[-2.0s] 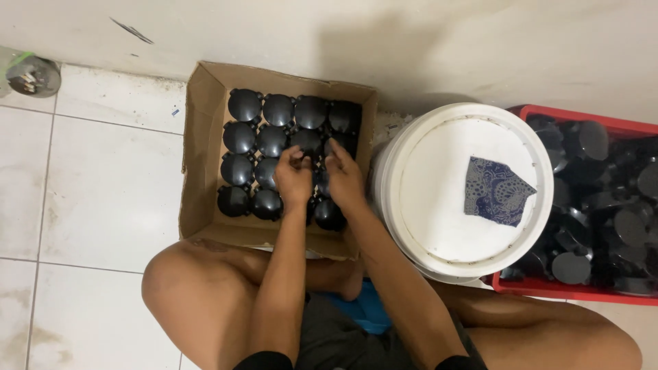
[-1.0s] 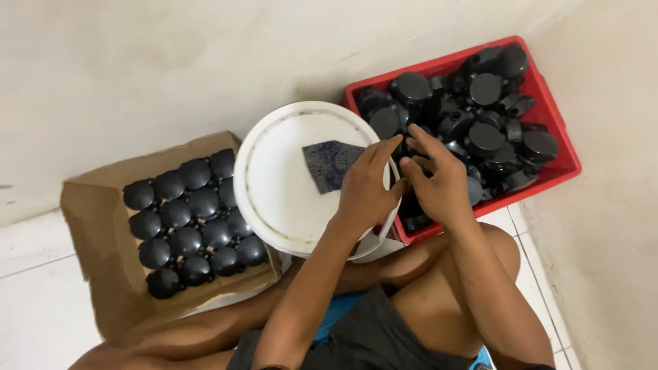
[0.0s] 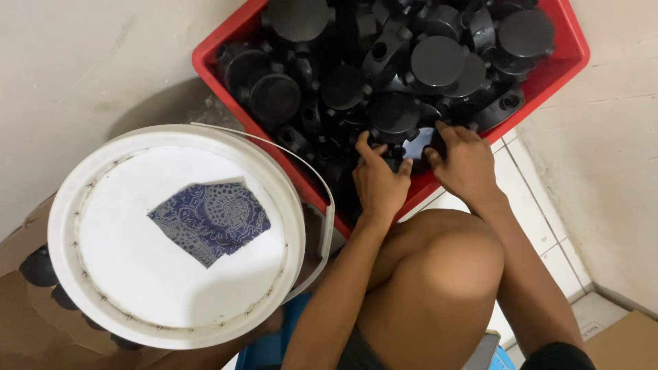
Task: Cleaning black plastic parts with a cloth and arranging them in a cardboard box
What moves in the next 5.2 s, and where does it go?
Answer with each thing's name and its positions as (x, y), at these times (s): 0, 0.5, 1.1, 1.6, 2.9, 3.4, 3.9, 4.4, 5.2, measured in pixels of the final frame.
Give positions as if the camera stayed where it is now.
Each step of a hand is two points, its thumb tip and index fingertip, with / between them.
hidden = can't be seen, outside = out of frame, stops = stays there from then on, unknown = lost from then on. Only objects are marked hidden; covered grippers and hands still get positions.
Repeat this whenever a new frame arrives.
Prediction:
blue patterned cloth: (211, 220) (211, 220) (211, 220) (211, 220) (192, 281) (184, 311) (184, 300) (175, 286) (195, 304)
round black plastic part: (416, 147) (428, 154) (333, 227) (156, 323) (165, 306) (167, 296) (168, 304) (170, 301) (173, 295)
left hand: (408, 162)/(368, 132) (411, 168)/(386, 141) (313, 271)/(281, 249) (172, 362)/(103, 348) (198, 339)/(93, 327) (182, 333)/(102, 314) (180, 344)/(87, 329) (178, 337)/(95, 325) (180, 331)/(95, 324)
right hand: (431, 152)/(437, 125) (450, 154)/(454, 140) (374, 263)/(365, 256) (190, 361)/outside (210, 317)/(169, 316) outside/(159, 346) outside/(151, 336) (166, 369)/(136, 323) outside/(167, 338)

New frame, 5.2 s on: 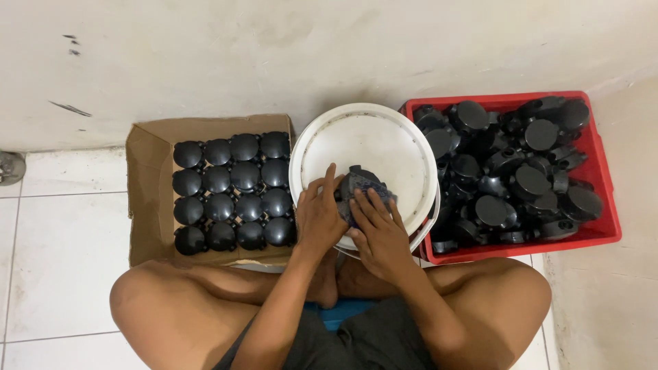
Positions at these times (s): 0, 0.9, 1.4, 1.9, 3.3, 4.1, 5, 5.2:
blue patterned cloth: (368, 196) (372, 185) (367, 199) (367, 192) (367, 183) (357, 179) (365, 197) (357, 179)
right hand: (350, 230)/(349, 200) (358, 210)/(364, 180) (346, 231)/(349, 199) (356, 221)/(350, 205) (363, 199)/(361, 177) (339, 218)/(340, 182) (354, 227)/(357, 193) (353, 197)/(358, 167)

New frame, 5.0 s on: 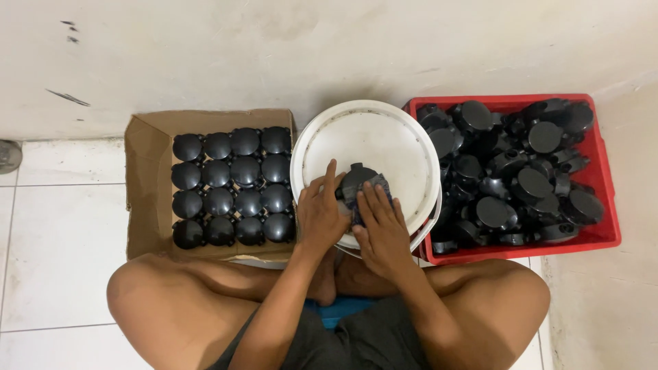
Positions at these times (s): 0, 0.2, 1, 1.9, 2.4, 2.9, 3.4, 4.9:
blue patterned cloth: (366, 196) (359, 178) (366, 185) (370, 196) (374, 186) (378, 191) (377, 204) (358, 213)
left hand: (346, 202)/(334, 159) (353, 207)/(333, 158) (357, 208)/(334, 160) (343, 207)/(338, 163) (353, 210)/(352, 175) (363, 204)/(353, 184) (363, 204)/(350, 185) (334, 195)/(350, 187)
right hand: (354, 227)/(358, 193) (354, 196)/(360, 166) (358, 204)/(368, 170) (349, 226)/(360, 191) (369, 201)/(382, 172) (378, 198)/(390, 181) (376, 204)/(382, 197) (351, 216)/(356, 225)

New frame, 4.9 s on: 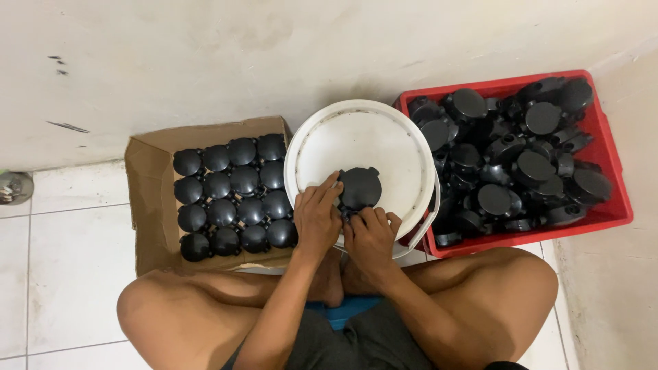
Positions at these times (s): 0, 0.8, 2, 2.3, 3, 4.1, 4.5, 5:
blue patterned cloth: (355, 214) (369, 195) (423, 167) (384, 184) (376, 202) (374, 191) (380, 174) (381, 184)
round black plastic part: (360, 188) (344, 184) (348, 182) (347, 182) (346, 186) stops
left hand: (328, 197)/(343, 188) (328, 197)/(338, 180) (355, 200)/(336, 170) (359, 204)/(342, 169) (356, 209)/(344, 174) (352, 210)/(351, 175) stops
right hand: (347, 217)/(353, 226) (371, 202)/(364, 190) (449, 167)/(441, 175) (395, 180)/(395, 175) (362, 195)/(368, 170) (365, 211)/(379, 173) (354, 197)/(359, 171) (358, 203)/(368, 177)

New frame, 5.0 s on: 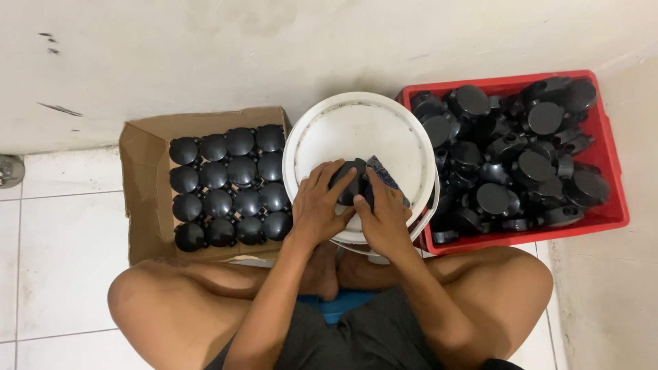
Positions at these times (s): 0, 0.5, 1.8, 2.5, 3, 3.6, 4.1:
blue patterned cloth: (383, 178) (368, 169) (377, 179) (375, 187) (399, 175) (388, 158) (390, 156)
round black plastic part: (351, 181) (349, 182) (343, 175) (345, 175) (352, 177) (357, 181) (363, 188)
left hand: (354, 205)/(357, 170) (352, 208)/(357, 173) (338, 197)/(355, 172) (352, 198)/(357, 170) (355, 188)/(350, 158) (367, 190)/(360, 164) (371, 199)/(367, 172)
right hand: (360, 196)/(370, 171) (362, 183)/(369, 160) (382, 184)/(378, 171) (367, 184)/(372, 167) (402, 191)/(401, 166) (385, 200)/(372, 165) (384, 189)/(374, 159)

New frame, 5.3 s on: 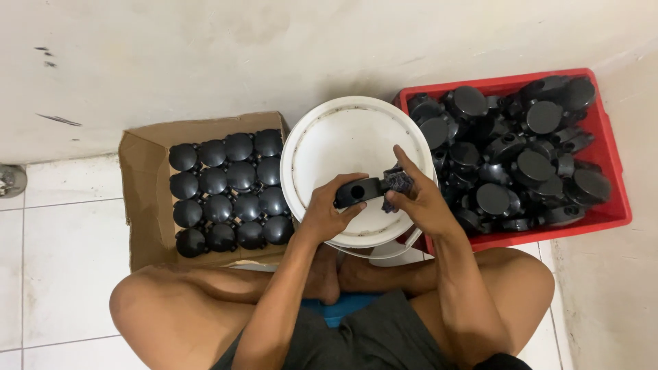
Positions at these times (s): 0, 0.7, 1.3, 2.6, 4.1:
blue patterned cloth: (397, 185) (405, 164) (396, 169) (376, 172) (377, 160)
left hand: (365, 207)/(366, 178) (363, 191)/(352, 170) (363, 195)/(354, 171) (375, 214)/(356, 162) (356, 199)/(347, 165)
right hand: (392, 196)/(400, 152) (397, 186)/(393, 169) (371, 190)/(389, 163) (380, 194)/(376, 180) (356, 199)/(369, 165)

